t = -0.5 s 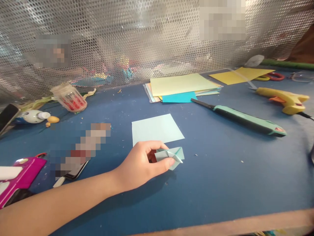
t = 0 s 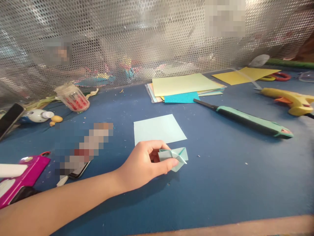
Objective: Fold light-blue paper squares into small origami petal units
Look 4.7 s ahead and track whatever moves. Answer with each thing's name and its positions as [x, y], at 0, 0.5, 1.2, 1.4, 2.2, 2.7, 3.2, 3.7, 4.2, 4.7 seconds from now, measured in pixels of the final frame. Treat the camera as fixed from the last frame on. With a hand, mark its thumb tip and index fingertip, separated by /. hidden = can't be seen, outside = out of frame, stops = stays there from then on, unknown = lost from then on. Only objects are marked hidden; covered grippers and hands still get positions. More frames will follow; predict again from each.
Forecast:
light-blue folded origami piece: [176, 158] [169, 147] [167, 148] [166, 150] [168, 150] [170, 162] [165, 144] [166, 144] [168, 143] [168, 148]
left hand: [180, 163]/[171, 166] [175, 149]/[169, 156] [169, 141]/[165, 156] [168, 140]/[164, 157] [175, 151]/[156, 160] [180, 158]/[163, 164] [158, 130]/[156, 139] [165, 136]/[161, 140] [172, 147]/[164, 146] [171, 146]/[162, 148]

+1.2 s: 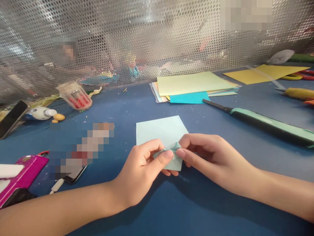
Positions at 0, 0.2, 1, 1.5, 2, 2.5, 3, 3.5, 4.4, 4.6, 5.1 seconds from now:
light-blue folded origami piece: [173, 157] [172, 160] [174, 160] [177, 176] [171, 153] [172, 152] [175, 151] [174, 157] [178, 165] [172, 167] [168, 168]
left hand: [176, 149]/[171, 168] [175, 148]/[169, 168] [182, 162]/[160, 171] [189, 173]/[168, 177] [163, 135]/[160, 145] [171, 143]/[166, 147] [179, 156]/[169, 154] [179, 156]/[167, 156] [185, 167]/[166, 155] [183, 168]/[161, 156] [177, 160]/[164, 145]
right hand: [170, 155]/[185, 164] [170, 161]/[187, 166] [172, 158]/[189, 166] [177, 169]/[188, 164] [176, 168]/[176, 161] [181, 163]/[178, 164] [182, 149]/[185, 158] [179, 157]/[184, 162] [189, 154]/[183, 170] [185, 166]/[179, 175] [181, 166]/[176, 174]

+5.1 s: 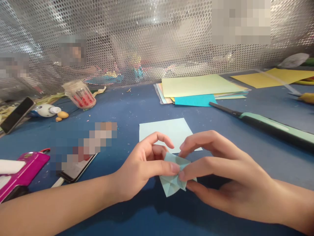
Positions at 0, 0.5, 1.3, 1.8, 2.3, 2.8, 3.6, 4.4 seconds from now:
light-blue folded origami piece: [175, 174] [178, 159] [178, 158] [185, 155] [183, 164] [182, 166] [186, 173] [178, 159]
left hand: [186, 166]/[171, 149] [189, 162]/[177, 145] [174, 153]/[170, 159] [183, 153]/[189, 159] [182, 148]/[185, 170] [183, 150]/[180, 168] [190, 165]/[183, 179] [180, 149]/[175, 150]
right hand: [189, 173]/[184, 182] [186, 161]/[188, 169] [192, 162]/[178, 161] [186, 154]/[189, 159] [192, 154]/[181, 160] [189, 155]/[182, 163] [187, 162]/[200, 168] [209, 162]/[187, 172]

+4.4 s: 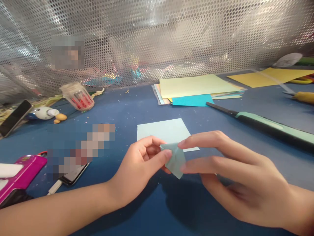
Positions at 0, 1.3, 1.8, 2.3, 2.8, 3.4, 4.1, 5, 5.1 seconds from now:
light-blue folded origami piece: [174, 159] [176, 155] [175, 153] [173, 159] [175, 163] [173, 156] [172, 158] [172, 150] [171, 151]
left hand: [176, 149]/[171, 151] [181, 153]/[170, 156] [184, 164]/[167, 160] [183, 158]/[167, 160] [182, 160]/[170, 146] [180, 157]/[172, 150] [178, 165]/[171, 153] [178, 159]/[161, 152] [178, 159]/[159, 152]
right hand: [204, 161]/[183, 172] [182, 161]/[184, 166] [183, 154]/[186, 159] [183, 164]/[179, 165] [196, 163]/[183, 180] [174, 166]/[182, 168] [176, 171]/[183, 165] [176, 161]/[177, 158] [177, 158]/[174, 159]

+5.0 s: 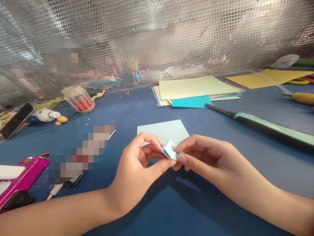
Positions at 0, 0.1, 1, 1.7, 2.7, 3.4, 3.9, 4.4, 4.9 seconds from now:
light-blue folded origami piece: [170, 151] [169, 152] [174, 158] [174, 155] [179, 166] [182, 153] [168, 152] [171, 157] [174, 156]
left hand: [176, 160]/[159, 153] [176, 160]/[157, 153] [186, 172]/[176, 172] [170, 158]/[170, 169] [189, 184]/[162, 167] [173, 164]/[188, 157] [168, 149]/[176, 150] [169, 153]/[181, 154] [177, 161]/[176, 175]
right hand: [174, 161]/[175, 158] [175, 159]/[172, 160] [174, 168]/[175, 173] [177, 157]/[184, 168] [179, 184]/[178, 165] [181, 160]/[187, 170] [181, 159]/[175, 163] [184, 159]/[177, 166] [187, 155]/[185, 165]

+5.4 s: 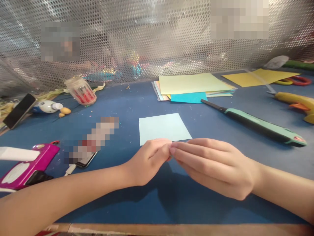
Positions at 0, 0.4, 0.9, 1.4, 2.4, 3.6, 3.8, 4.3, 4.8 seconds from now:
light-blue folded origami piece: [174, 139] [174, 137] [174, 138] [174, 155] [175, 143] [176, 144] [176, 143] [175, 141] [184, 139]
left hand: [175, 141]/[165, 159] [180, 147]/[167, 136] [174, 138]/[176, 132] [179, 141]/[167, 163] [179, 146]/[183, 137] [181, 146]/[186, 156] [179, 143]/[182, 156] [174, 138]/[186, 142] [165, 136]/[172, 132]
right hand: [188, 164]/[173, 174] [182, 141]/[183, 148] [179, 141]/[180, 146] [185, 155]/[186, 172] [180, 146]/[185, 153] [186, 159]/[183, 169] [183, 147]/[184, 151] [176, 144]/[174, 139] [181, 147]/[182, 136]

